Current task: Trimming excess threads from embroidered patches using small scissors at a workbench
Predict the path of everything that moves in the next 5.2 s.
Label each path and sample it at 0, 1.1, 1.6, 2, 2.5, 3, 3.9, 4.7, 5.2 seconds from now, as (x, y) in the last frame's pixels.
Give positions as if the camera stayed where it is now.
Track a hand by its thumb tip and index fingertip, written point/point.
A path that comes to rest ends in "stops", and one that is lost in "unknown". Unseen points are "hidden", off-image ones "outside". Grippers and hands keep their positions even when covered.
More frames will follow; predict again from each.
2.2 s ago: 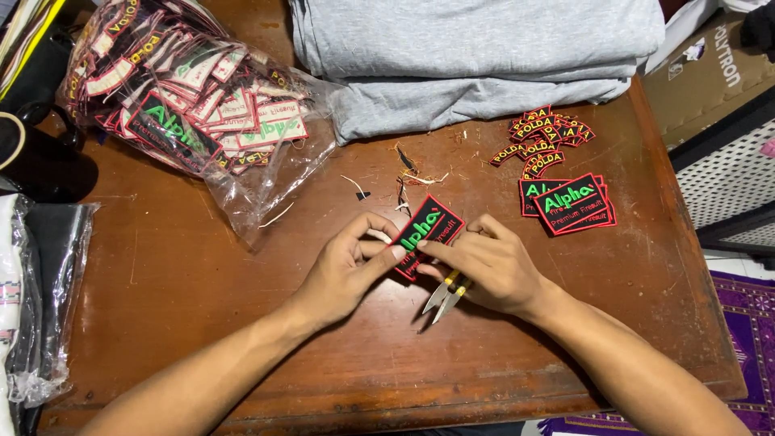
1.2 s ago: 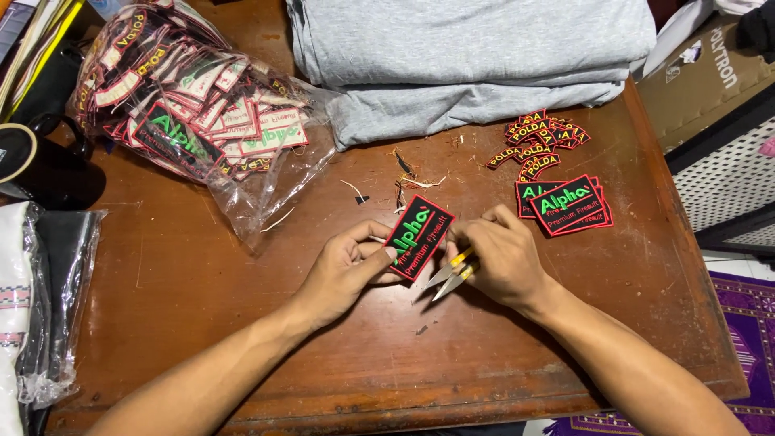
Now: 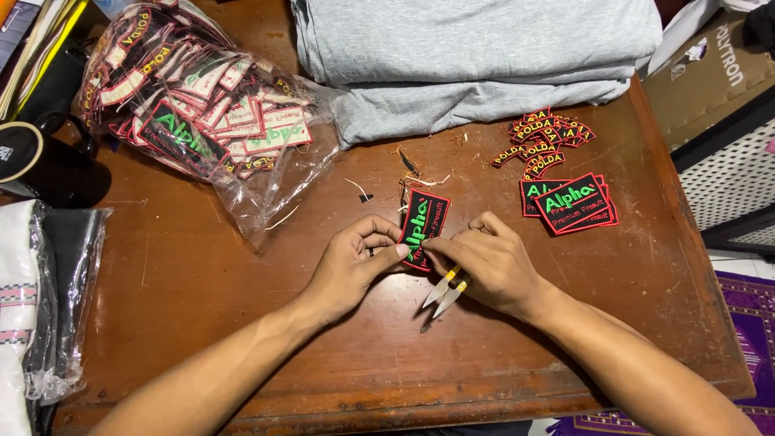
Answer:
black Alpha patch with red border: (423, 230) (429, 234) (423, 229) (427, 233) (426, 234) (412, 228) (404, 206) (395, 203) (399, 211)
yellow-handled thread snips: (452, 285) (485, 255) (458, 281) (448, 285) (467, 264) (463, 257) (475, 214) (450, 203) (453, 206)
left hand: (404, 248)/(404, 237) (409, 250)/(407, 240) (407, 244)/(415, 227) (412, 250)/(420, 231) (406, 253)/(413, 237) (398, 249)/(399, 237) (414, 235)/(417, 210) (399, 209)/(402, 215) (404, 210)/(402, 202)
right hand: (434, 253)/(428, 246) (468, 231)/(469, 231) (435, 246)/(430, 239) (427, 254)/(424, 244) (450, 237)/(452, 233) (439, 240)/(445, 241) (457, 197)/(457, 209) (445, 220)/(438, 192) (449, 223)/(437, 199)

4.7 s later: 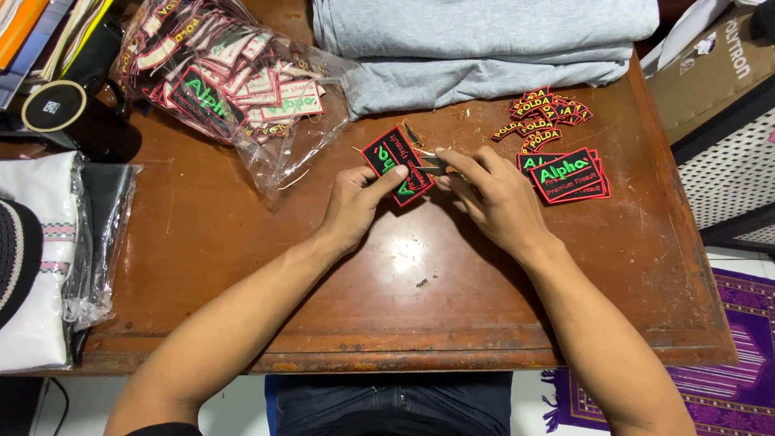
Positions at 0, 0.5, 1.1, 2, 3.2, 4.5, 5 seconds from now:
black Alpha patch with red border: (398, 166) (402, 172) (402, 178) (406, 178) (411, 180) stops
yellow-handled thread snips: (448, 165) (451, 167) (458, 169) (457, 172) (469, 160) (461, 164) (455, 173)
left hand: (401, 170)/(405, 178) (406, 170)/(405, 165) (411, 174)/(408, 165) (413, 178)/(414, 172) (417, 179)/(420, 173) (408, 174)/(403, 164) (405, 170)/(407, 168)
right hand: (444, 181)/(437, 154) (447, 184)/(436, 160) (450, 182)/(436, 161) (451, 180)/(439, 167) (456, 162)/(449, 146) (450, 178)/(445, 157) (444, 187)/(436, 169)

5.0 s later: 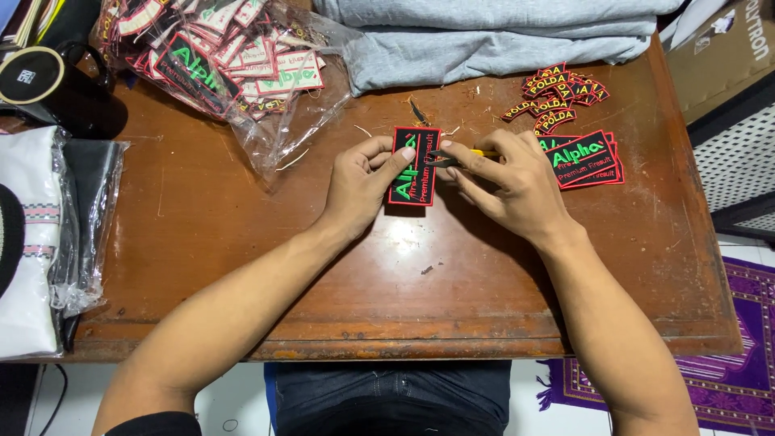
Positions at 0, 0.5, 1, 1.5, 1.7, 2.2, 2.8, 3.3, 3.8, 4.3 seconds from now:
black Alpha patch with red border: (414, 166) (413, 163) (412, 166) (413, 165) (413, 166) (414, 166) (413, 165) (414, 167) (419, 179) (431, 170)
yellow-handled thread snips: (465, 155) (464, 154) (466, 162) (466, 163) (464, 165) (463, 166) (465, 165) (483, 141) (475, 169) (488, 152)
left hand: (412, 150)/(414, 149) (409, 148)/(412, 146) (409, 151)/(412, 148) (410, 150)/(411, 146) (412, 150)/(412, 148) (412, 152)/(412, 147) (410, 150)/(412, 147) (410, 147)/(413, 148) (412, 151)/(422, 158) (422, 172)/(424, 144)
right hand: (453, 170)/(446, 150) (455, 167)/(444, 147) (453, 170)/(447, 160) (458, 170)/(452, 161) (454, 174)/(448, 164) (453, 176)/(447, 164) (452, 173)/(447, 165) (473, 143)/(464, 128) (436, 180)/(438, 149) (460, 153)/(458, 151)

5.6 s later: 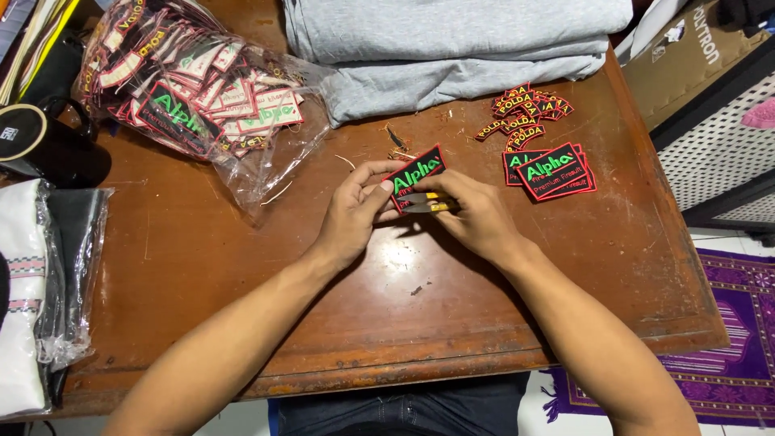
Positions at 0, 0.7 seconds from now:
yellow-handled thread snips: (434, 202) (459, 169)
left hand: (389, 182)/(400, 162) (395, 183)/(399, 177)
right hand: (424, 204)/(414, 187) (443, 179)/(454, 150)

